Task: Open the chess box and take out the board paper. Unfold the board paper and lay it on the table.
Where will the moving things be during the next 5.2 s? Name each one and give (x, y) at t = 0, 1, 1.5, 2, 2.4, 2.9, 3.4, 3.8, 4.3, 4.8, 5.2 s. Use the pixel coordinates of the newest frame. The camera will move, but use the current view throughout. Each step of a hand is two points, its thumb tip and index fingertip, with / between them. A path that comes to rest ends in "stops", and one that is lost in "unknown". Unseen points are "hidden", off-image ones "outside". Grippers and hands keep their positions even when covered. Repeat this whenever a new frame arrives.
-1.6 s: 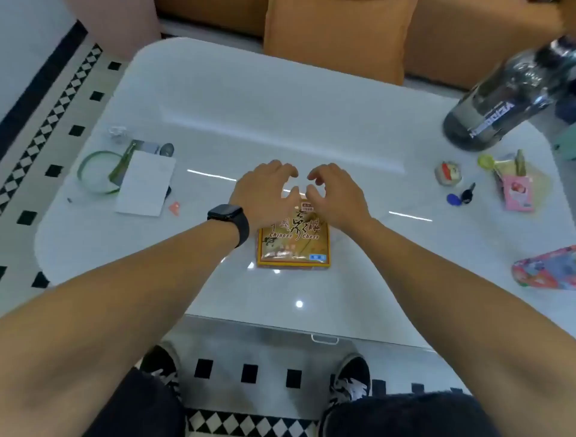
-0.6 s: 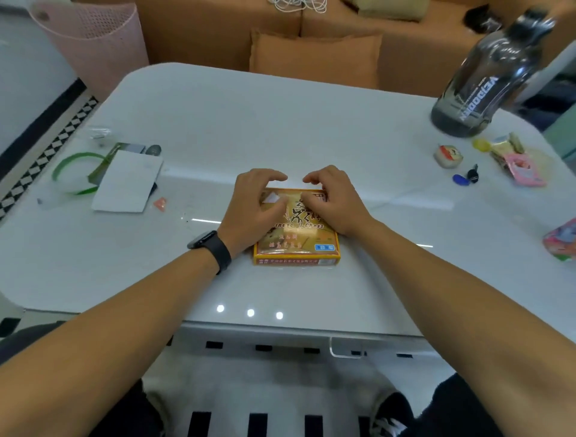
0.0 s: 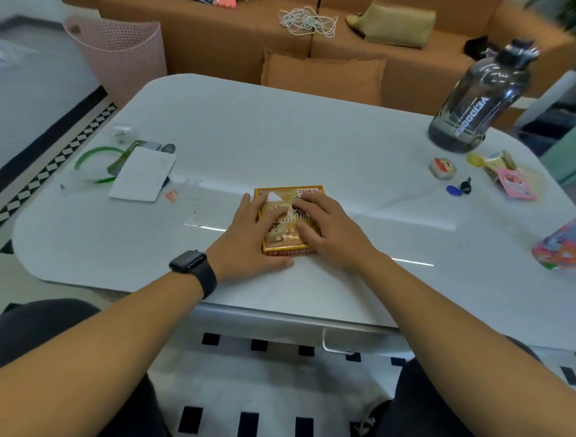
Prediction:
yellow chess box lid: (290, 219) (312, 216) (310, 214) (307, 195) (344, 171) (383, 182) (410, 201) stops
chess box tray with round wooden pieces: hidden hidden hidden (294, 226) (309, 216) (310, 212) (309, 207) (302, 205) (268, 187) (269, 180) (270, 181)
white board paper with red grid: hidden hidden hidden hidden (315, 206) (315, 206) (315, 206) (303, 198) (268, 179) (329, 198) (350, 197)
left hand: (293, 260)/(285, 207) (312, 271)/(283, 190) (316, 270)/(281, 181) (313, 258)/(270, 181) (302, 251)/(271, 185) (304, 239)/(295, 191) (304, 234)/(288, 196) (302, 231)/(284, 190) (259, 210)/(251, 172) (296, 234)/(309, 207) (308, 229)/(319, 200)
right hand: (300, 222)/(296, 202) (288, 246)/(309, 204) (285, 234)/(306, 204) (291, 217)/(319, 181) (330, 183)/(357, 160) (357, 189)/(392, 177) (364, 193)/(393, 178) (300, 214)/(307, 188) (275, 181)/(269, 170) (338, 194)/(324, 204) (353, 197)/(343, 207)

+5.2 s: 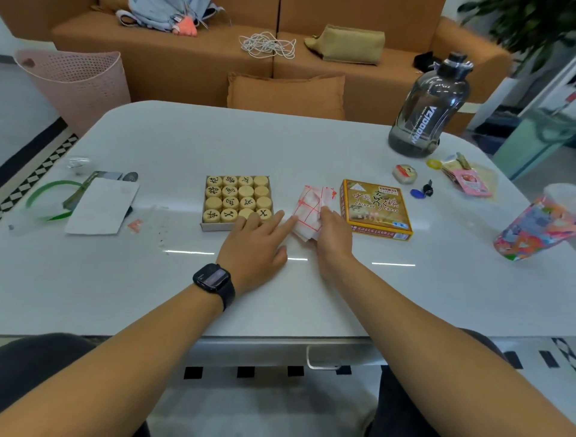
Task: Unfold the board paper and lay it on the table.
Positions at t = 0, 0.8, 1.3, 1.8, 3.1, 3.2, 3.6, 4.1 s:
chess box tray with round wooden pieces: (237, 202) (213, 177) (214, 172) stops
white board paper with red grid: (314, 212) (294, 201) (289, 190) (279, 189) (298, 205) (297, 199) (299, 199) (291, 212)
left hand: (280, 246)/(288, 217) (259, 222)/(259, 197) (292, 205)/(286, 191) (277, 196)/(276, 199) (275, 196)/(264, 176) (300, 212)/(286, 183) (300, 217)/(290, 192) (292, 195)/(283, 196)
right hand: (321, 210)/(312, 220) (304, 197)/(293, 201) (280, 197)/(290, 207) (287, 192)/(279, 206) (324, 182)/(322, 189) (317, 182)/(312, 188) (313, 179)/(300, 188) (304, 193)/(298, 193)

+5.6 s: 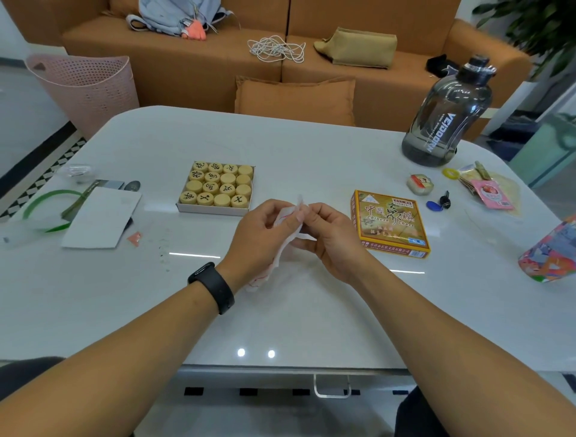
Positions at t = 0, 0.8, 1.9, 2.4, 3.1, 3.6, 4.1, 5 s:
white board paper with red grid: (284, 234) (294, 225) (293, 217) (312, 216) (327, 221) (302, 217) (278, 209) (284, 213)
left hand: (302, 209)/(299, 212) (215, 188)/(222, 199) (252, 194)/(266, 190) (279, 215)/(260, 199) (289, 226)/(276, 193) (261, 212)/(252, 190) (243, 197)/(232, 207) (248, 194)/(246, 158)
right hand: (301, 209)/(296, 219) (363, 190)/(360, 198) (293, 233)/(294, 211) (299, 221)/(293, 209) (293, 222)/(308, 238) (316, 200)/(312, 219) (310, 210)/(322, 221) (294, 225)/(290, 221)

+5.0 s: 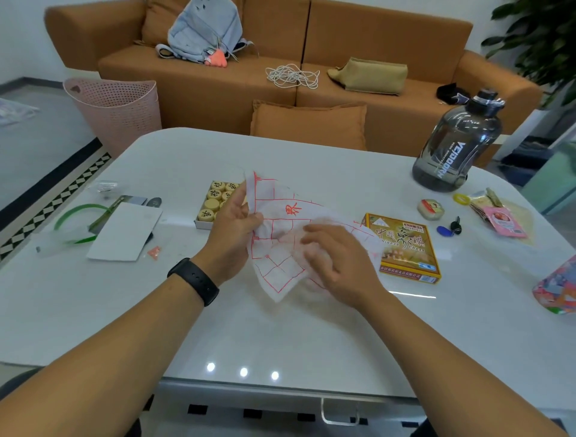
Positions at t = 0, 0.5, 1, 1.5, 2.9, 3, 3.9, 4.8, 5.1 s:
white board paper with red grid: (297, 234) (286, 264) (277, 259) (281, 257) (286, 270) (289, 277) (300, 291) (303, 283) (305, 284)
left hand: (263, 214)/(263, 181) (246, 246)/(258, 206) (236, 223)/(249, 195) (243, 241)/(259, 204) (248, 234)/(226, 197) (261, 242)/(260, 215) (299, 299)/(308, 268) (302, 310)/(307, 261) (301, 301)/(301, 255)
right hand: (307, 246)/(303, 242) (314, 244)/(314, 251) (335, 220)/(329, 231) (322, 241)/(304, 251) (337, 224)/(336, 225) (334, 230)/(337, 224) (316, 258)/(319, 266) (311, 261)/(316, 235) (315, 259)/(318, 232)

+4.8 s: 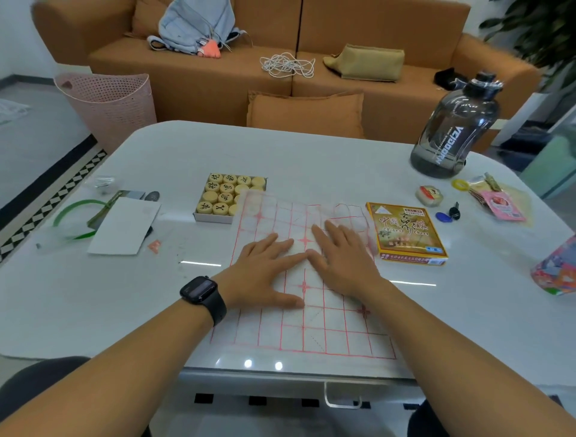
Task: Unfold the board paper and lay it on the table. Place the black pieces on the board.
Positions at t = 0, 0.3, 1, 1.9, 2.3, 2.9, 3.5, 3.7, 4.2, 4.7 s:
yellow chess box lid: (406, 232) (406, 232) (425, 232) (451, 236) stops
chess box tray with round wooden pieces: (230, 197) (230, 197) (230, 197) (230, 197) (230, 197) (232, 198) (235, 214) (236, 226) stops
white board paper with red grid: (303, 272) (305, 273) (312, 264) (338, 254) (337, 240) (341, 229) stops
left hand: (303, 298)/(307, 250) (302, 289)/(301, 245) (305, 280)/(303, 241) (315, 278)/(314, 244) (302, 269)/(296, 233) (264, 231)/(258, 217) (243, 238)/(246, 241) (251, 239)/(248, 242) (243, 240)/(234, 233) (232, 228)/(226, 240)
right hand: (311, 250)/(316, 224) (315, 248)/(318, 221) (365, 229)/(375, 209) (335, 249)/(344, 225) (330, 235)/(337, 210) (302, 241)/(314, 209) (286, 232)/(288, 213) (273, 232)/(272, 225) (254, 232)/(272, 236) (269, 233)/(261, 231)

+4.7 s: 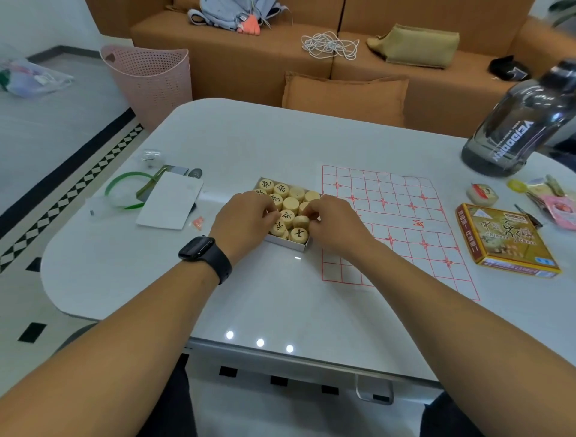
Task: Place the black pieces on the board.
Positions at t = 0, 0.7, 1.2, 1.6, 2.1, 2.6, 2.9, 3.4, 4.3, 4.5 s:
left hand: (277, 212)/(270, 223) (260, 202)/(266, 199) (255, 205)/(262, 198) (256, 205)/(258, 193) (260, 204)/(263, 201) (258, 202)/(262, 198) (260, 204)/(264, 190) (249, 203)/(253, 186) (287, 240)/(270, 180) (287, 239)/(270, 181)
right hand: (313, 220)/(304, 217) (304, 205)/(312, 199) (309, 208)/(307, 194) (334, 213)/(314, 195) (314, 196)/(315, 190) (309, 193)/(312, 188) (335, 208)/(319, 202) (289, 198)/(305, 198) (302, 207)/(293, 205) (302, 206)/(293, 204)

